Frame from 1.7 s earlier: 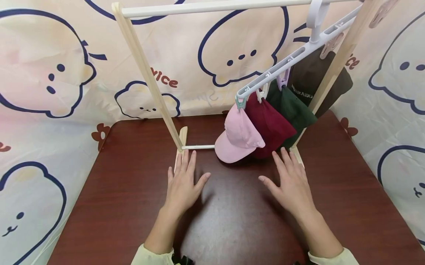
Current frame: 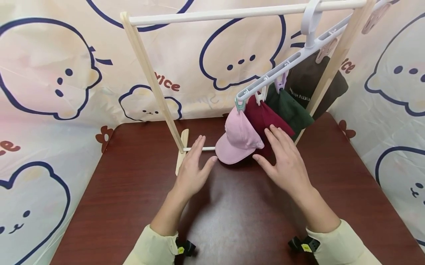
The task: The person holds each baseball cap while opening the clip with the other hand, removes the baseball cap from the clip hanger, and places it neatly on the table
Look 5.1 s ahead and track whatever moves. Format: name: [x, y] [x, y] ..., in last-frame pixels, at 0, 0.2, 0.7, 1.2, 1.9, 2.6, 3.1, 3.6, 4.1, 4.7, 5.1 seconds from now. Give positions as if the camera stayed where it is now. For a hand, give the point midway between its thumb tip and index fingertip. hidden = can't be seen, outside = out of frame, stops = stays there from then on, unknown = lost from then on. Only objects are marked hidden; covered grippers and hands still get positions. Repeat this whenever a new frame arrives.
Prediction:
pink baseball cap: [238, 138] [238, 138] [238, 138] [238, 138] [238, 138] [238, 138] [236, 140] [237, 142] [237, 143] [238, 146] [243, 154]
left hand: [206, 146] [208, 143] [214, 138] [217, 132] [224, 123] [229, 111] [232, 105] [236, 104] [236, 107] [233, 109] [229, 112]
right hand: [256, 144] [255, 142] [252, 135] [247, 131] [238, 124] [237, 114] [237, 108] [235, 105] [235, 104] [231, 109] [228, 110]

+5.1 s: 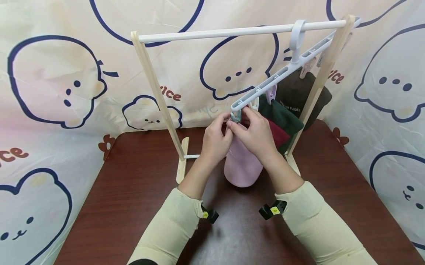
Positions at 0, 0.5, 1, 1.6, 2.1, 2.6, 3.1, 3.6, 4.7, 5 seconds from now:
left hand: [228, 118] [227, 119] [228, 121] [230, 122] [232, 123] [232, 123] [231, 122] [234, 124] stops

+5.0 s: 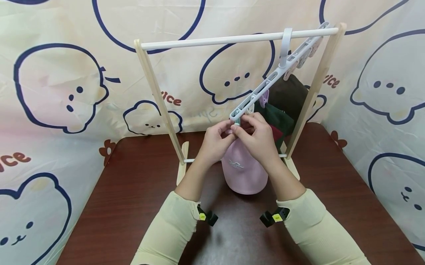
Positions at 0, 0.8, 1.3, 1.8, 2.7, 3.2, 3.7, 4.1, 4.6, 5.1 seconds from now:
left hand: [233, 128] [234, 127] [232, 133] stops

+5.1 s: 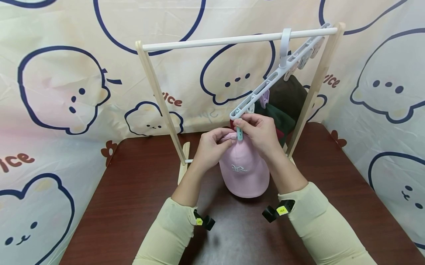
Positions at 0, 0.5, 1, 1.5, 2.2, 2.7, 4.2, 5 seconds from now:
pink baseball cap: [244, 167] [245, 167] [245, 168] [243, 168] [235, 170] [229, 171] [210, 169] [191, 173]
left hand: [231, 136] [232, 137] [232, 138] [232, 139] [223, 144] [216, 145] [196, 147] [177, 150]

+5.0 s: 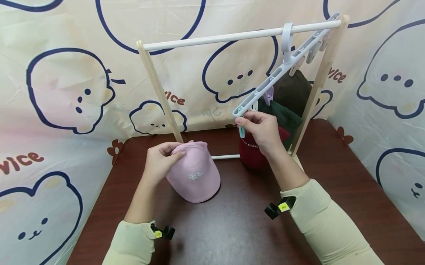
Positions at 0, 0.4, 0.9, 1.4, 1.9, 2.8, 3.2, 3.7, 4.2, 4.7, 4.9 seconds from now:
pink baseball cap: [194, 171] [182, 174] [171, 176] [158, 174] [155, 170] [148, 163] [151, 165] [152, 165] [151, 162] [149, 156] [150, 154]
left hand: [179, 148] [165, 150] [148, 153] [132, 153] [125, 152] [117, 151] [121, 155] [123, 159] [123, 157] [121, 152] [123, 150]

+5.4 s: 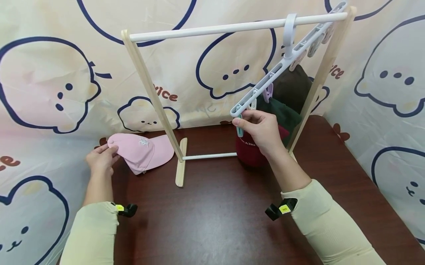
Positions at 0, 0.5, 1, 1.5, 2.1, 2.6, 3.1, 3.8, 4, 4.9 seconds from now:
pale blue clip hanger: [286, 62] [286, 63] [286, 63] [286, 63] [287, 64] [287, 64] [284, 64] [279, 65] [278, 65] [269, 66]
left hand: [112, 144] [112, 140] [112, 141] [106, 144] [118, 125] [133, 120] [176, 119] [213, 124] [219, 123] [217, 122]
right hand: [232, 116] [232, 116] [232, 117] [233, 117] [233, 118] [233, 119] [231, 121] [225, 122] [224, 122] [214, 128]

